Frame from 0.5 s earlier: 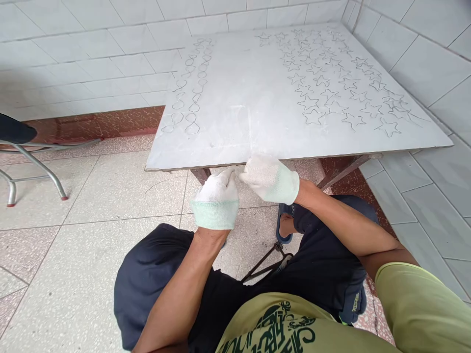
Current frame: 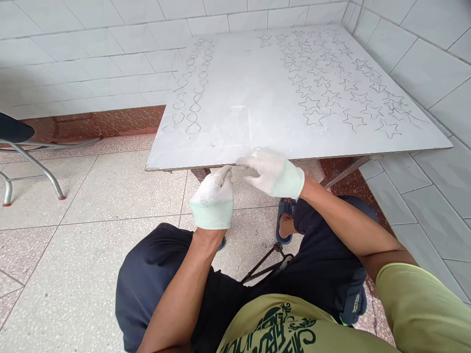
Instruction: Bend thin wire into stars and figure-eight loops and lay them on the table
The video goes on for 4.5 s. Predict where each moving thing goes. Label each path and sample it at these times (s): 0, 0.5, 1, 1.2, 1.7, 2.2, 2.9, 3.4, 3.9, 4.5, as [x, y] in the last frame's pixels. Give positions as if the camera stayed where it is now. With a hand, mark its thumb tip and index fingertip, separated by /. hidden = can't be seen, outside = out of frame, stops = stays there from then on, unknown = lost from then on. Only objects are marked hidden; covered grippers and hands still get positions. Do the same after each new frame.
thin metal wire: [230, 167] [234, 167] [230, 168] [232, 168] [232, 168] [234, 167] [237, 169] [239, 168] [238, 168] [230, 176]
left hand: [227, 173]/[233, 166] [227, 173]/[234, 166] [226, 171]/[232, 164] [227, 171]/[231, 166] [227, 177]/[232, 168] [230, 177]/[232, 168] [227, 181]/[235, 175] [232, 180]/[239, 174] unknown

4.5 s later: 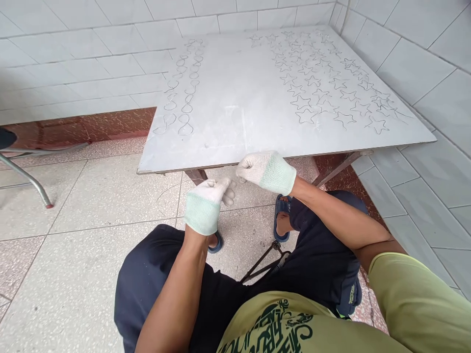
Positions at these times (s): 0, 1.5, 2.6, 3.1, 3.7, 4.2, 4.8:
left hand: [231, 178]/[232, 186] [226, 172]/[230, 180] [216, 171]/[220, 172] [220, 180]/[226, 172] [221, 189]/[229, 195] [222, 184]/[229, 183] [225, 177]/[226, 171]
right hand: [239, 170]/[243, 181] [237, 173]/[238, 182] [238, 167]/[238, 175] [238, 169]/[238, 177] [235, 189]/[240, 196] [234, 183]/[238, 193] [232, 176]/[232, 186]

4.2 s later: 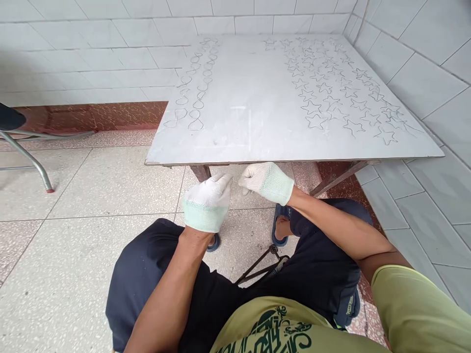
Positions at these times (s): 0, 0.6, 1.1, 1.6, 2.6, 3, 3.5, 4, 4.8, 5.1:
thin metal wire: [235, 179] [233, 172] [233, 178] [232, 179] [234, 180] [235, 182] [237, 190] [240, 185] stops
left hand: [229, 181]/[235, 181] [232, 175]/[233, 169] [229, 179]/[230, 178] unknown
right hand: [240, 182]/[244, 192] [238, 174]/[237, 184] [237, 181]/[239, 190] [236, 175]/[236, 186] [242, 181]/[247, 190] [243, 177]/[243, 186] [241, 188]/[237, 188] [238, 179]/[244, 185] [243, 185]/[248, 192] [244, 182]/[248, 190]

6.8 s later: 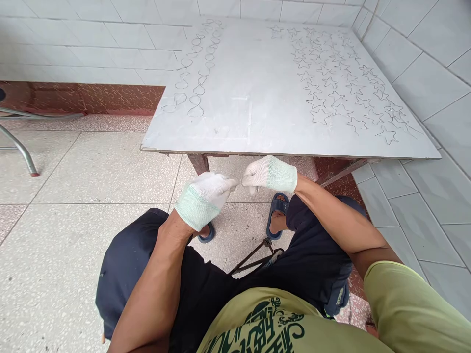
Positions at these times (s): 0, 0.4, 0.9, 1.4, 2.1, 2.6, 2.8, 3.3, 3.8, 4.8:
thin metal wire: [240, 182] [238, 180] [236, 179] [237, 179] [233, 177] [232, 172] [231, 175] [233, 179] [229, 171] [225, 169]
left hand: [226, 186]/[235, 186] [228, 183]/[233, 190] [223, 180]/[229, 183] [232, 184]/[234, 189] [229, 176]/[235, 186] [228, 176]/[233, 175] [232, 179]/[238, 178] [233, 182]/[238, 186] [224, 177]/[230, 184] [208, 159]/[211, 159]
right hand: [242, 185]/[247, 192] [244, 181]/[251, 189] [245, 186]/[249, 194] [243, 184]/[245, 188] [237, 177]/[239, 186] [239, 172]/[238, 181] [236, 172]/[236, 182] [234, 175]/[232, 183] [231, 164]/[237, 179] [241, 174]/[250, 187]

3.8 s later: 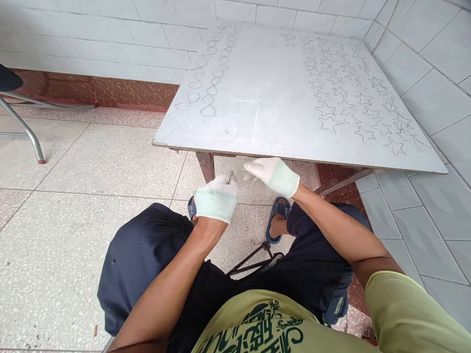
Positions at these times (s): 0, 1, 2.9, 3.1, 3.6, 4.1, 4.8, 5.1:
thin metal wire: [236, 172] [233, 169] [240, 175] [238, 174] [242, 176] [245, 180] [244, 185] [240, 180]
left hand: [231, 177]/[236, 185] [219, 158]/[220, 158] [237, 179]/[236, 176] [234, 180]/[237, 180] [238, 182]/[240, 194] [239, 184]/[238, 198] [240, 190]/[241, 191] [231, 182]/[233, 170]
right hand: [240, 165]/[243, 180] [248, 176]/[256, 188] [245, 169]/[251, 183] [244, 172]/[247, 178] [243, 173]/[247, 179] [248, 180]/[251, 183] [248, 185]/[252, 191] [247, 178]/[253, 187]

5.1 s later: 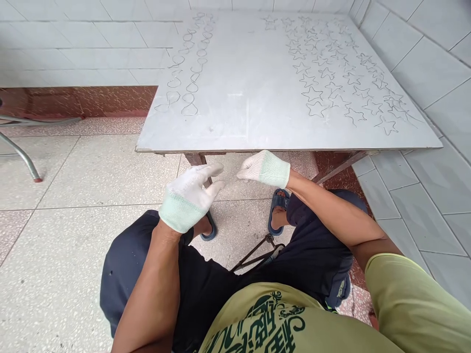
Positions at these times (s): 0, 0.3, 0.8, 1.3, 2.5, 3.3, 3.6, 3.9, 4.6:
left hand: [220, 181]/[222, 168] [224, 182]/[229, 178] [226, 185]/[229, 193] [220, 181]/[224, 189] [219, 172]/[226, 177] [221, 178]/[227, 181] [220, 177]/[224, 182] [222, 177]/[227, 180] [228, 178]/[232, 178]
right hand: [237, 175]/[244, 183] [238, 173]/[243, 182] [238, 180]/[241, 188] [237, 180]/[240, 183] [231, 173]/[233, 181] [226, 172]/[229, 183] [226, 182]/[230, 191] [230, 180]/[236, 188] [235, 179]/[239, 189]

